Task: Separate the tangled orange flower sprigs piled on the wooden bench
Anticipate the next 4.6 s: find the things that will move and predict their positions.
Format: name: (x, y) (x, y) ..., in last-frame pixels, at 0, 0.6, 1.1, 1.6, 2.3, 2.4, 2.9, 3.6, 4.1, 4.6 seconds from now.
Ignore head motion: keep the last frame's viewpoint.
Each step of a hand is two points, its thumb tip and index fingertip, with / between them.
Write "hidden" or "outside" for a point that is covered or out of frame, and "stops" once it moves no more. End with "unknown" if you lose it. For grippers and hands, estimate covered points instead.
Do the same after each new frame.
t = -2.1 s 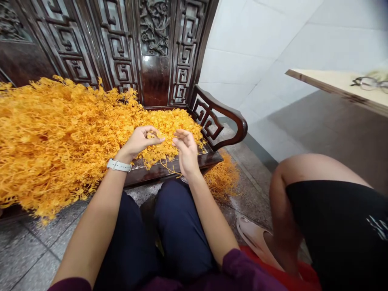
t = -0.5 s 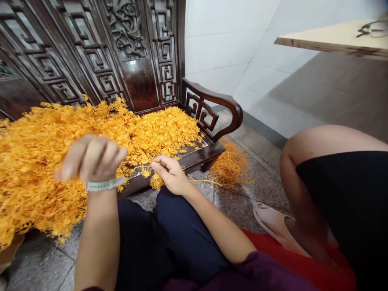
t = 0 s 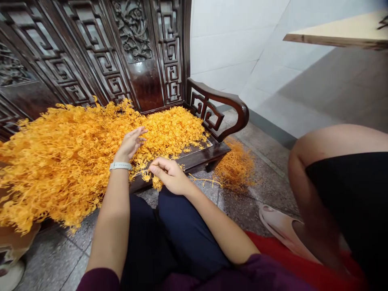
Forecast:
orange flower sprig: (154, 176) (162, 172) (154, 185) (157, 181) (166, 162) (165, 158) (167, 162) (168, 175) (157, 184) (169, 168)
left hand: (145, 128)/(147, 130) (162, 145)/(159, 148) (83, 163)/(104, 156) (148, 124)/(156, 128) (169, 142)/(168, 146) (165, 140)/(166, 145) (172, 146)/(170, 148) (143, 127)/(138, 130) (142, 116)/(143, 124) (153, 135)/(161, 136)
right hand: (150, 169)/(152, 174) (163, 155)/(165, 162) (146, 183)/(149, 187) (148, 186)/(152, 189) (177, 143)/(175, 143) (180, 144)/(178, 147) (174, 146)/(175, 150) (151, 207)/(153, 213) (151, 229)/(154, 230) (179, 152)/(177, 152)

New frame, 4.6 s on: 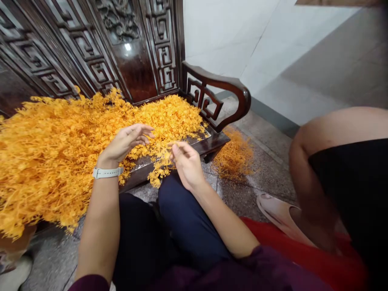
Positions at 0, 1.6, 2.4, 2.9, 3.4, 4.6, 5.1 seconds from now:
orange flower sprig: (162, 166) (139, 194) (157, 161) (160, 159) (169, 167) (116, 122) (129, 132)
left hand: (142, 129)/(152, 130) (94, 110)/(119, 119) (147, 142)/(164, 141) (167, 142)/(167, 147) (182, 148)/(177, 151) (118, 119)/(122, 129) (132, 123)/(135, 132)
right hand: (172, 148)/(170, 147) (140, 238)/(141, 234) (173, 137)/(179, 137) (176, 135)/(176, 117) (185, 127)/(186, 124) unknown

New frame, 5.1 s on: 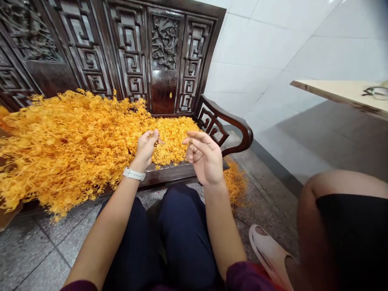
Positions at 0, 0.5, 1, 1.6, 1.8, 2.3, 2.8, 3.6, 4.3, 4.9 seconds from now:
orange flower sprig: (154, 136) (177, 151) (181, 157) (180, 152) (178, 151) (180, 151) (203, 156) (184, 164) (175, 159) (172, 144)
left hand: (159, 129)/(158, 137) (172, 130)/(168, 134) (181, 144)/(175, 151) (182, 140)/(175, 149) (178, 138)/(172, 146) (165, 133)/(162, 141) (177, 143)/(178, 150) (166, 131)/(166, 137) (175, 136)/(172, 142) (175, 140)/(170, 138)
right hand: (192, 141)/(188, 134) (189, 157)/(186, 159) (198, 141)/(198, 141) (188, 145)/(186, 142) (183, 146)/(181, 147) (210, 151)/(211, 152) (238, 150)/(239, 152) (214, 158)/(216, 157) (177, 166)/(179, 159) (174, 168)/(170, 169)

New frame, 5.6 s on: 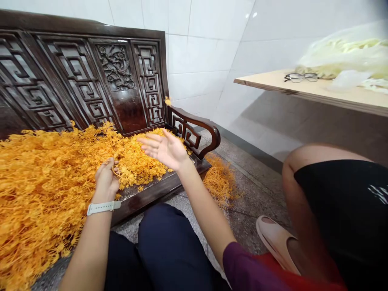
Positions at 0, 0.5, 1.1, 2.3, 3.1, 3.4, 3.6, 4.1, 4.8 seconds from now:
orange flower sprig: (119, 171) (135, 169) (137, 160) (118, 161) (117, 165) (112, 160) (109, 158) (107, 155) (111, 151)
small orange floret: hidden hidden hidden hidden (128, 196) (135, 228) outside (129, 137) hidden
left hand: (117, 158)/(114, 160) (136, 156)/(130, 158) (138, 157)/(132, 156) (116, 156)/(114, 159) (118, 157)/(115, 158) (109, 156)/(108, 159) (100, 155)/(101, 158) (103, 157)/(100, 159) (107, 156)/(102, 157)
right hand: (164, 133)/(150, 147) (137, 174)/(141, 167) (143, 172)/(146, 176) (145, 168)/(145, 164) (128, 191)/(131, 193) (129, 218)/(132, 221) outside (138, 163)/(137, 163) (123, 195)/(129, 202)

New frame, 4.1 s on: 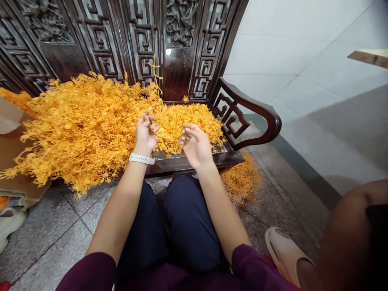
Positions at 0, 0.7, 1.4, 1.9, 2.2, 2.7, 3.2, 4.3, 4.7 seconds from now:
orange flower sprig: (154, 113) (159, 110) (150, 114) (173, 119) (158, 124) (144, 123) (166, 116) (143, 110) (162, 112)
left hand: (150, 114)/(148, 114) (154, 114)/(150, 114) (150, 113)/(145, 113) (167, 117)/(164, 117) (153, 116)/(148, 116) (143, 119)/(140, 116) (157, 117)/(158, 116) (138, 114)/(136, 114) (157, 119)/(154, 117)
right hand: (185, 129)/(183, 129) (166, 153)/(170, 161) (186, 113)/(178, 119) (165, 134)/(171, 144) (171, 139)/(179, 153) (191, 115)/(178, 128) (172, 134)/(171, 141) (213, 150)/(226, 162) (183, 134)/(175, 142)

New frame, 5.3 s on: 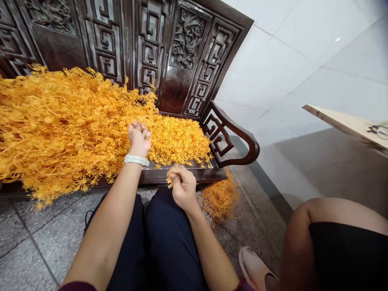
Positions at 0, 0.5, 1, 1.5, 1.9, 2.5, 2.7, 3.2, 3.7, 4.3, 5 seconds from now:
orange flower sprig: (145, 120) (153, 113) (170, 121) (169, 131) (169, 122) (162, 132) (162, 130) (182, 133) (179, 153) (184, 159) (182, 158)
small orange floret: (170, 181) (240, 88) hidden hidden hidden hidden hidden hidden hidden hidden hidden
left hand: (144, 121)/(141, 122) (146, 120)/(146, 120) (155, 119)/(160, 126) (166, 124)/(167, 133) (151, 121)/(154, 126) (159, 124)/(161, 132) (156, 121)/(158, 132) (158, 120)/(164, 129) (175, 141)/(173, 132) (186, 135)/(177, 139) (177, 133)/(177, 137)
right hand: (170, 170)/(165, 178) (254, 99)/(236, 97) (186, 126)/(185, 127) (185, 123)/(184, 122) (175, 137)/(173, 137) (167, 137)/(166, 137) (173, 136)/(174, 138) (189, 130)/(182, 133) (188, 136)/(182, 143) (183, 142)/(183, 148) (182, 152)/(183, 151)

